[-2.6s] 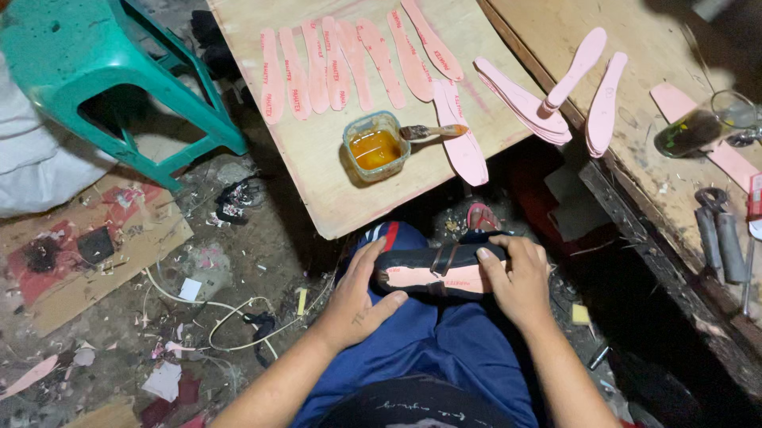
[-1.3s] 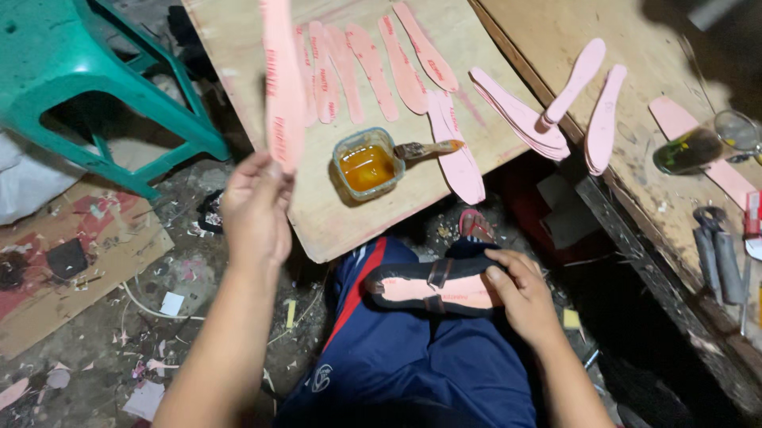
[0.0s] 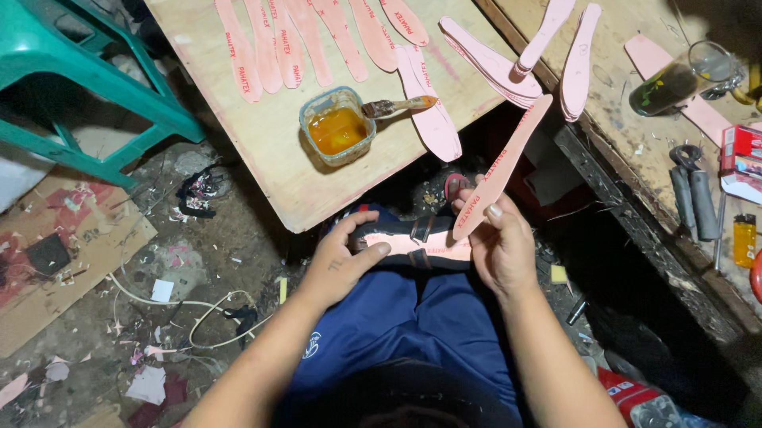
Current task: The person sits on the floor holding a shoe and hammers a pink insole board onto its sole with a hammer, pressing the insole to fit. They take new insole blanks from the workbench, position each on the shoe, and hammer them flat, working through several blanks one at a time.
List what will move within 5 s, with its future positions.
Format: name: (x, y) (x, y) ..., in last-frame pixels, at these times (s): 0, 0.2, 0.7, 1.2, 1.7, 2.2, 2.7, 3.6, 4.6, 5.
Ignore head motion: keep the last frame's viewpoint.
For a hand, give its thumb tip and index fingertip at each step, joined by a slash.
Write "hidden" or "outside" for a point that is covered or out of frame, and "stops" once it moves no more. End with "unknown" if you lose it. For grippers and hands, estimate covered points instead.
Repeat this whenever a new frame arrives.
black shoe with brown strap on wooden last: (417, 245) (416, 248) (426, 249) (422, 249) (422, 248) (430, 246) (439, 246) (438, 245) (432, 237) (452, 244)
pink insole board: (502, 169) (495, 164) (429, 251) (422, 251) (423, 249) (434, 245) (450, 248) (450, 247) (433, 244) (463, 246)
left hand: (385, 250)/(377, 219) (382, 246)/(373, 223) (391, 272)/(382, 222) (384, 262)/(379, 221) (381, 253)/(380, 222) (379, 247)/(380, 221) (382, 253)/(385, 224) (386, 250)/(389, 223) (417, 253)/(390, 227) (416, 253)/(390, 227)
right hand: (491, 208)/(478, 179) (485, 224)/(476, 192) (493, 275)/(483, 238) (482, 275)/(469, 236) (481, 272)/(466, 235) (485, 271)/(497, 225) (525, 257)/(525, 252) (516, 249)/(523, 249) (429, 261)/(454, 221) (512, 274)/(534, 228)

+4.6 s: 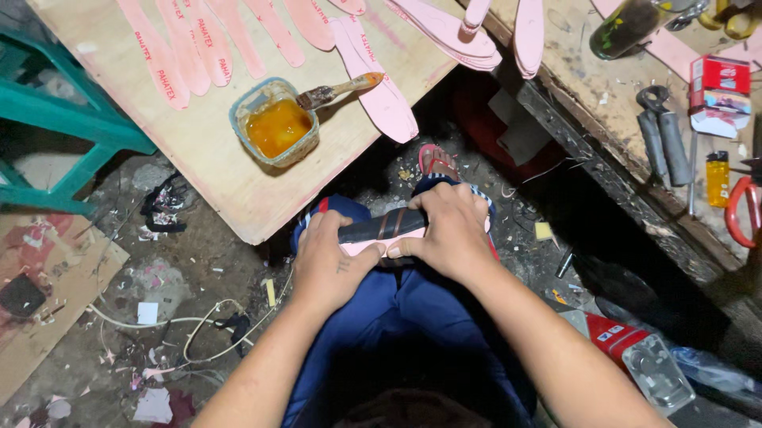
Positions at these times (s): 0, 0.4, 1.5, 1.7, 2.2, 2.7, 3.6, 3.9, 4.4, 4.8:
black shoe with brown strap on wooden last: (393, 231) (416, 234) (407, 234) (403, 232) (406, 230) (402, 234) stops
pink insole board: (387, 245) (415, 240) (408, 237) (404, 235) (408, 231) (403, 234) stops
cobbler's hammer with wooden handle: outside outside outside outside (569, 249) (513, 250) (437, 276) (464, 299) (441, 266) (422, 275)
left hand: (379, 250)/(347, 227) (379, 250)/(349, 226) (365, 239)/(352, 221) (360, 240)/(347, 219) (361, 231)/(352, 213) (359, 233)/(349, 216) (355, 229)/(347, 214) (354, 235)/(344, 217) (355, 231)/(346, 215) (347, 235)/(346, 218)
right hand: (394, 257)/(414, 210) (483, 254)/(502, 201) (750, 231)/outside (749, 226)/outside (554, 273)/(557, 240) (497, 266)/(510, 255) (426, 294)/(448, 272) (420, 297)/(439, 260) (429, 291)/(454, 273) (403, 294)/(413, 259)

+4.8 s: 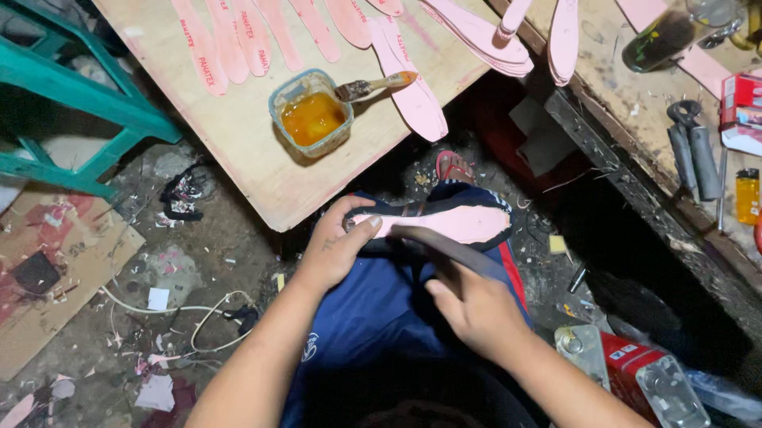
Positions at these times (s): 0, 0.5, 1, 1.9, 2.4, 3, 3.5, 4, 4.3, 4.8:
black shoe with brown strap on wooden last: (426, 226) (423, 227) (422, 231) (531, 237) outside hidden hidden hidden hidden hidden
second black shoe with brown strap on wooden last: hidden hidden hidden hidden hidden hidden hidden hidden (667, 146) (460, 230)
cobbler's hammer with wooden handle: (450, 269) (446, 251) (440, 271) (475, 317) (492, 340) stops
left hand: (376, 226)/(375, 209) (386, 255)/(367, 206) (381, 259)/(368, 212) (542, 302)/(548, 253) (413, 255)/(402, 202) (395, 236)/(389, 201) (392, 234)/(386, 202) (399, 239)/(390, 204) (508, 269)/(490, 219) (422, 265)/(425, 200)
right hand: (434, 284)/(443, 252) (440, 278)/(462, 259) (413, 284)/(419, 257) (523, 369)/(521, 289) outside outside unknown

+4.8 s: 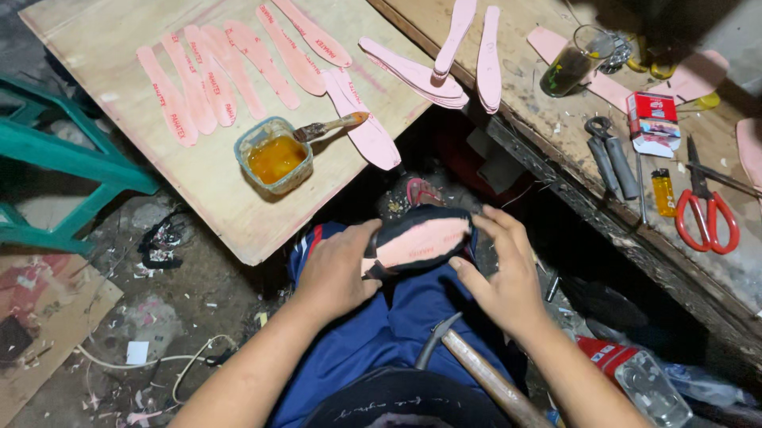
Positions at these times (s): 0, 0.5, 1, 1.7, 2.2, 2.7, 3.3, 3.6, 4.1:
second black shoe with brown strap on wooden last: (411, 244) (362, 261) (356, 259) (360, 252) (361, 250) stops
second pink insole board: (236, 71) (236, 71) (236, 71) (227, 59) (230, 58) (232, 62) (233, 61) (237, 60) (230, 49)
left hand: (380, 279)/(377, 220) (301, 231)/(293, 207) (208, 118)/(205, 116) (258, 111)/(238, 109) (250, 111)/(238, 114) (234, 102)/(214, 105) (243, 111)/(229, 113) (245, 112)/(232, 108) (240, 100)/(232, 92)
right hand: (452, 269)/(470, 224) (411, 284)/(404, 223) (405, 280)/(401, 221) (405, 275)/(405, 219) (404, 273)/(404, 217) (404, 275)/(404, 216) (403, 274)/(403, 215) (405, 273)/(404, 214) (409, 272)/(407, 212)

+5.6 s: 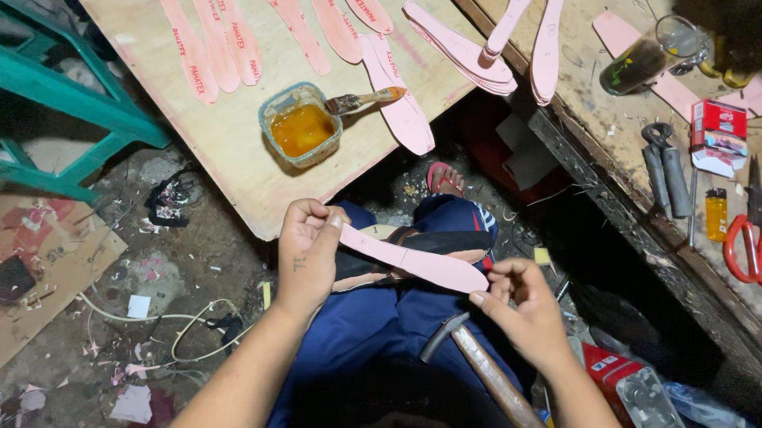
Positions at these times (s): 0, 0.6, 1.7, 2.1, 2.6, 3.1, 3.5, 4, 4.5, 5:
second black shoe with brown strap on wooden last: (405, 257) (390, 254) (403, 242) (406, 240) stops
second pink insole board: (411, 259) (448, 235) (412, 240) (412, 240) (413, 238) (413, 239) (409, 249) (403, 251) (415, 238) (410, 233)
cobbler's hammer with wooden handle: (482, 363) (482, 363) (482, 363) (482, 363) (482, 363) (482, 363) (482, 363) (482, 363) (463, 344) (513, 275)
left hand: (338, 218)/(327, 211) (351, 260)/(325, 217) (353, 267)/(349, 219) (344, 245)/(348, 217) (349, 244)/(349, 216) (351, 246)/(350, 218) (365, 256)/(352, 226) (383, 257)/(348, 234) (369, 244)/(355, 224) (365, 232)/(355, 219)
right hand: (475, 303)/(488, 277) (529, 253)/(526, 247) (487, 235)/(484, 232) (486, 234)/(484, 232) (497, 234)/(493, 233) (487, 242)/(494, 244) (449, 253)/(468, 207) (419, 255)/(427, 218) (465, 375)/(484, 343) (507, 292)/(514, 284)

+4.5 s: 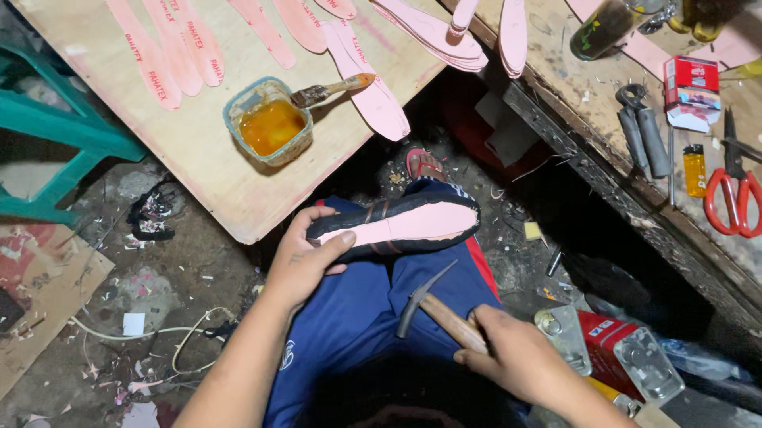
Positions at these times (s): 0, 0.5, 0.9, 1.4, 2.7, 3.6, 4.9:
second black shoe with brown strap on wooden last: (393, 228) (388, 226) (390, 225) (390, 224) (391, 222) (393, 228) (408, 219)
second pink insole board: (398, 226) (392, 221) (393, 221) (393, 219) (391, 222) (397, 225) (414, 214)
cobbler's hammer with wooden handle: (455, 326) (499, 252) (501, 242) (506, 251) (429, 239) (378, 262) (506, 248)
left hand: (352, 237)/(336, 218) (346, 225)/(336, 213) (347, 229)/(338, 215) (347, 221)/(338, 212) (344, 223)/(336, 213) (351, 259)/(336, 213) (373, 248)/(371, 207)
right hand: (460, 356)/(477, 323) (495, 270)/(502, 261) (487, 258)/(488, 256) (486, 267)/(499, 257) (418, 271)/(431, 245) (379, 285)/(387, 250) (481, 277)/(492, 259)

